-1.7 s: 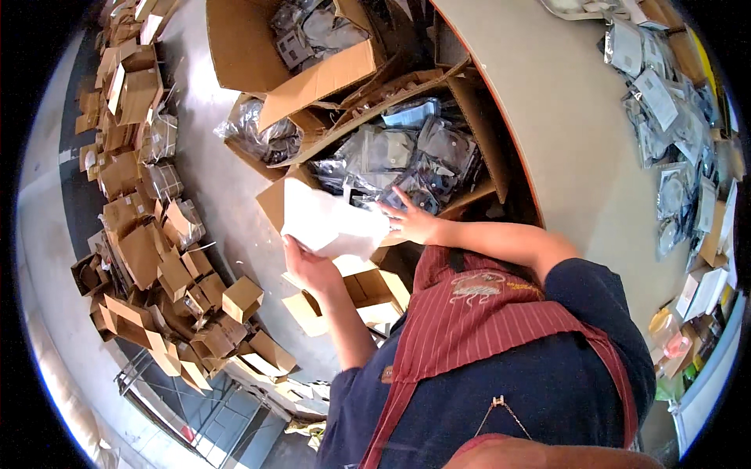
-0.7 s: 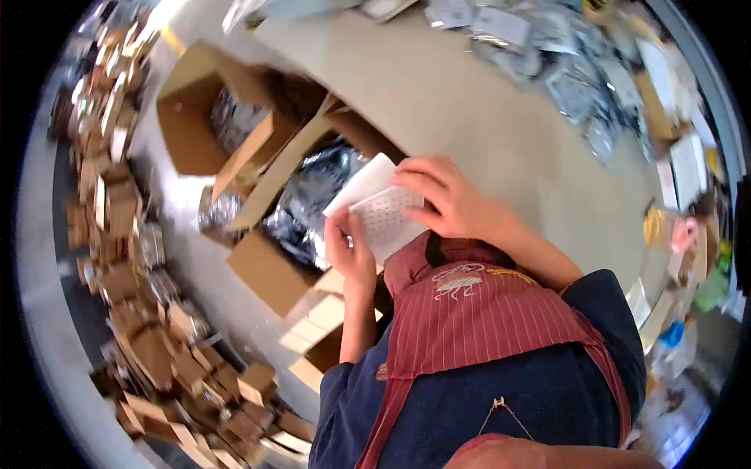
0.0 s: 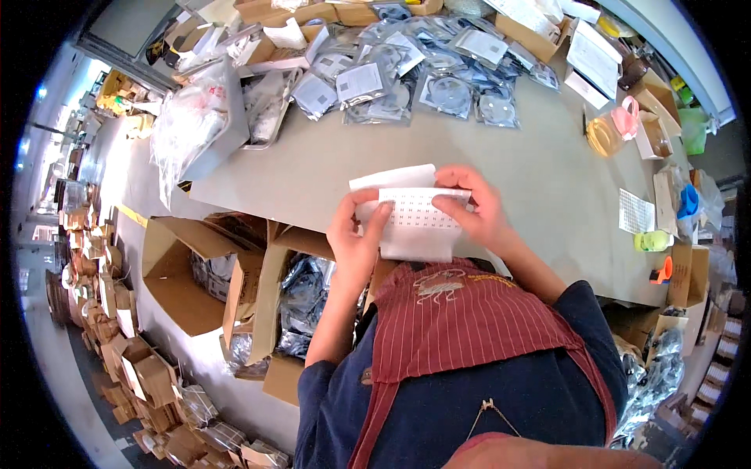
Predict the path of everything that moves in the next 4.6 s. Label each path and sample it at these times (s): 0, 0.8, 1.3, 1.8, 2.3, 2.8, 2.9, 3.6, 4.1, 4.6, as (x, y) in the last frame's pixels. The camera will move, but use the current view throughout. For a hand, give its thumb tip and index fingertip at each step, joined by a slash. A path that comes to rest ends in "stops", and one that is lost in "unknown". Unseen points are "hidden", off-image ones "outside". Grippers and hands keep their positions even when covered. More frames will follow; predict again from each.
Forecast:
white sticker sheets: (411, 213) (421, 205) (423, 208) (318, 203) (236, 271) (252, 251) (259, 230) (306, 209) stops
silver plastic parts bag: (498, 109) (498, 109) (498, 109) (483, 123) hidden hidden hidden hidden hidden hidden
silver plastic parts bag: hidden hidden hidden hidden hidden hidden hidden (427, 191) (470, 184) (503, 143)
silver plastic parts bag: hidden hidden hidden hidden hidden hidden hidden (411, 135) (384, 177) (384, 177)
left hand: (385, 210)/(379, 202) (406, 209)/(401, 203) (409, 217)/(407, 208) (302, 221)/(296, 214) (220, 297)/(212, 292) (238, 268)/(234, 267) (246, 249)/(243, 248) (275, 210)/(279, 202) (282, 204)/(285, 200) (282, 204)/(284, 199)
right hand: (437, 204)/(438, 186) (440, 181)/(437, 172) (441, 201)/(440, 183) (472, 157)/(479, 129) (389, 224)/(380, 217) (379, 78)/(386, 47) (377, 80)/(382, 51) (429, 175)/(427, 139) (481, 194)/(484, 175) (451, 154)/(460, 127)

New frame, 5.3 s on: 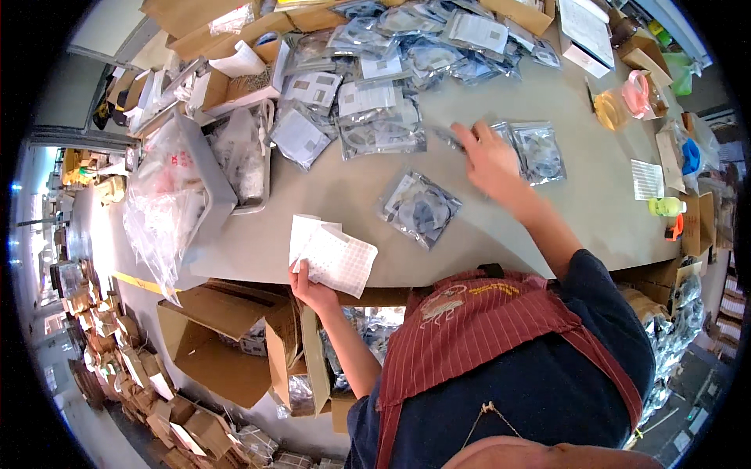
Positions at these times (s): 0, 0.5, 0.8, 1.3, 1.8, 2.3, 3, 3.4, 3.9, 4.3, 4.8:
white sticker sheets: (332, 254) (332, 250) (320, 256) (311, 251) (299, 264) (309, 254) (307, 252) (306, 252) (289, 268) (308, 260) (312, 255)
silver plastic parts bag: (458, 141) (445, 209) (445, 209) (445, 209) (445, 209) (445, 209) (458, 218) stops
silver plastic parts bag: (383, 135) (378, 129) (379, 157) (318, 212) (318, 212) (318, 212) (318, 212) (318, 212) (303, 214) (292, 193) (292, 193)
silver plastic parts bag: (366, 98) (366, 98) (366, 98) (362, 96) (382, 222) (376, 219) stops
silver plastic parts bag: hidden hidden (350, 140) (350, 140) (350, 140) (414, 130) (468, 140) stops
silver plastic parts bag: (300, 137) (300, 137) (300, 137) (300, 137) (300, 137) (300, 137) (300, 137) (300, 137) (300, 137) (300, 137) (365, 147)
left hand: (302, 265)/(300, 259) (303, 261)/(301, 254) (291, 276)/(292, 261) (286, 275)/(288, 257) (283, 285)/(284, 265) (286, 280)/(286, 262) (285, 276)/(285, 257) (283, 277)/(284, 257) (280, 293)/(278, 270) (298, 275)/(299, 254) (283, 272)/(287, 261)
right hand: (465, 164)/(461, 132) (386, 150)/(391, 138) (382, 171)/(395, 175) (384, 108)/(376, 97) (369, 181)/(344, 186) (419, 164)/(400, 141) (459, 240)/(435, 230) (426, 215)/(417, 186) (360, 261)/(329, 251) (310, 187)/(280, 163) (371, 179)/(346, 154)

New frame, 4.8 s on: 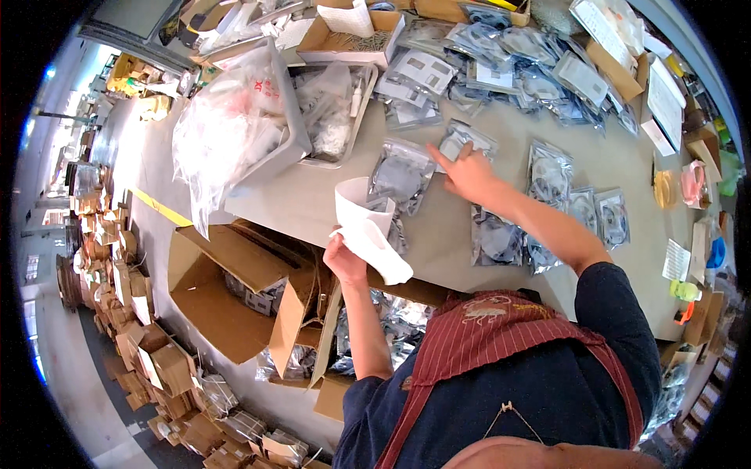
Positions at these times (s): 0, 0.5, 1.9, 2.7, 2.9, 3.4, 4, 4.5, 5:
white sticker sheets: (370, 230) (362, 223) (342, 230) (342, 222) (340, 221) (340, 218) (337, 214) stops
silver plastic parts bag: (393, 232) (393, 232) (354, 200) stops
silver plastic parts bag: (466, 145) (471, 171) (442, 160) stops
silver plastic parts bag: (412, 113) (412, 113) (430, 210) (404, 244) stops
silver plastic parts bag: (424, 70) (424, 70) (424, 70) (490, 148) (498, 167) stops
silver plastic parts bag: hidden hidden hidden hidden hidden hidden hidden (451, 93) (468, 110)
left hand: (334, 237)/(341, 227) (328, 230)/(334, 220) (311, 232)/(319, 222) (318, 226)/(319, 226) (315, 226)/(318, 223) (315, 218)/(322, 213) (317, 221)/(320, 211) (313, 221)/(316, 216) (316, 223)/(318, 206)
right hand: (450, 177)/(436, 145) (494, 195)/(493, 175) (446, 212)/(444, 224) (517, 134)/(503, 126) (525, 140)/(517, 125) (422, 96)/(432, 88) (424, 93)/(430, 79) (451, 99)/(453, 83) (484, 132)/(485, 125)

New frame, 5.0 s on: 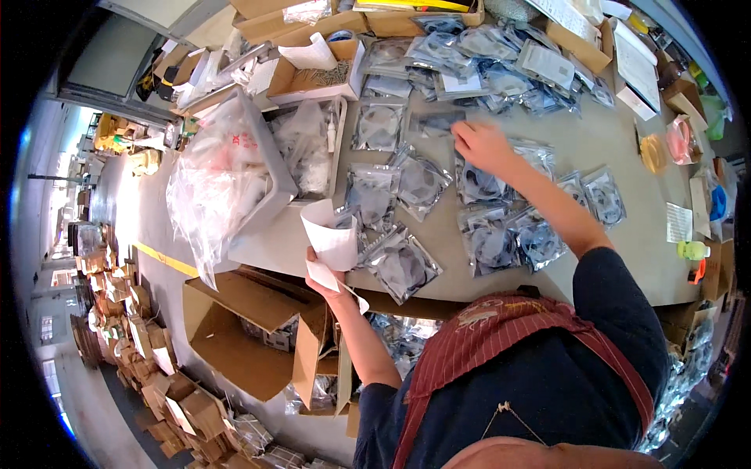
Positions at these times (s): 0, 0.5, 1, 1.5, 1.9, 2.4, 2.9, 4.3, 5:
white sticker sheets: (331, 246) (389, 270) (363, 274) (350, 276) (354, 272) (474, 268) (492, 259) (478, 279) (487, 283)
silver plastic parts bag: (571, 197) (571, 197) (571, 197) (571, 197) (571, 197) (571, 197) (584, 225) (544, 262) (544, 262)
silver plastic parts bag: (487, 240) (441, 253) (449, 260) stops
silver plastic parts bag: (536, 238) (536, 238) (536, 238) (536, 238) (536, 238) (541, 247) (545, 263) (545, 263) hidden
silver plastic parts bag: (534, 163) (534, 163) (534, 163) (534, 163) (535, 166) (549, 189) stops
silver plastic parts bag: (439, 124) (487, 184) stops
left hand: (315, 261)/(315, 244) (363, 278)/(367, 260) (332, 267)/(335, 262) (321, 263)/(324, 256) (324, 265)/(326, 263) (453, 249)/(460, 252) (465, 243)/(466, 244) (457, 258)/(458, 251) (468, 265)/(469, 262)
right hand: (458, 143)/(457, 136) (468, 285)/(454, 275) (461, 240)/(441, 233) (420, 216)/(413, 192) (511, 215)/(503, 186) (531, 250)/(543, 223) (559, 250)/(575, 222) (580, 224)/(583, 208) (485, 122)/(482, 99)

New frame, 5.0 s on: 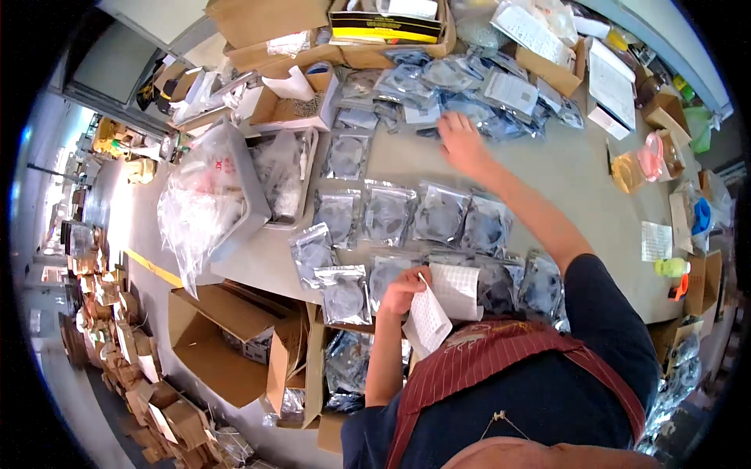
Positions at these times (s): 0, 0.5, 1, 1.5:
silver plastic parts bag: (424, 114) (398, 159) (395, 169) (395, 169)
silver plastic parts bag: hidden hidden (427, 89) (458, 169)
right hand: (445, 151)/(441, 129) (411, 142)/(406, 134) (435, 103)/(425, 92) (479, 150)/(475, 149)

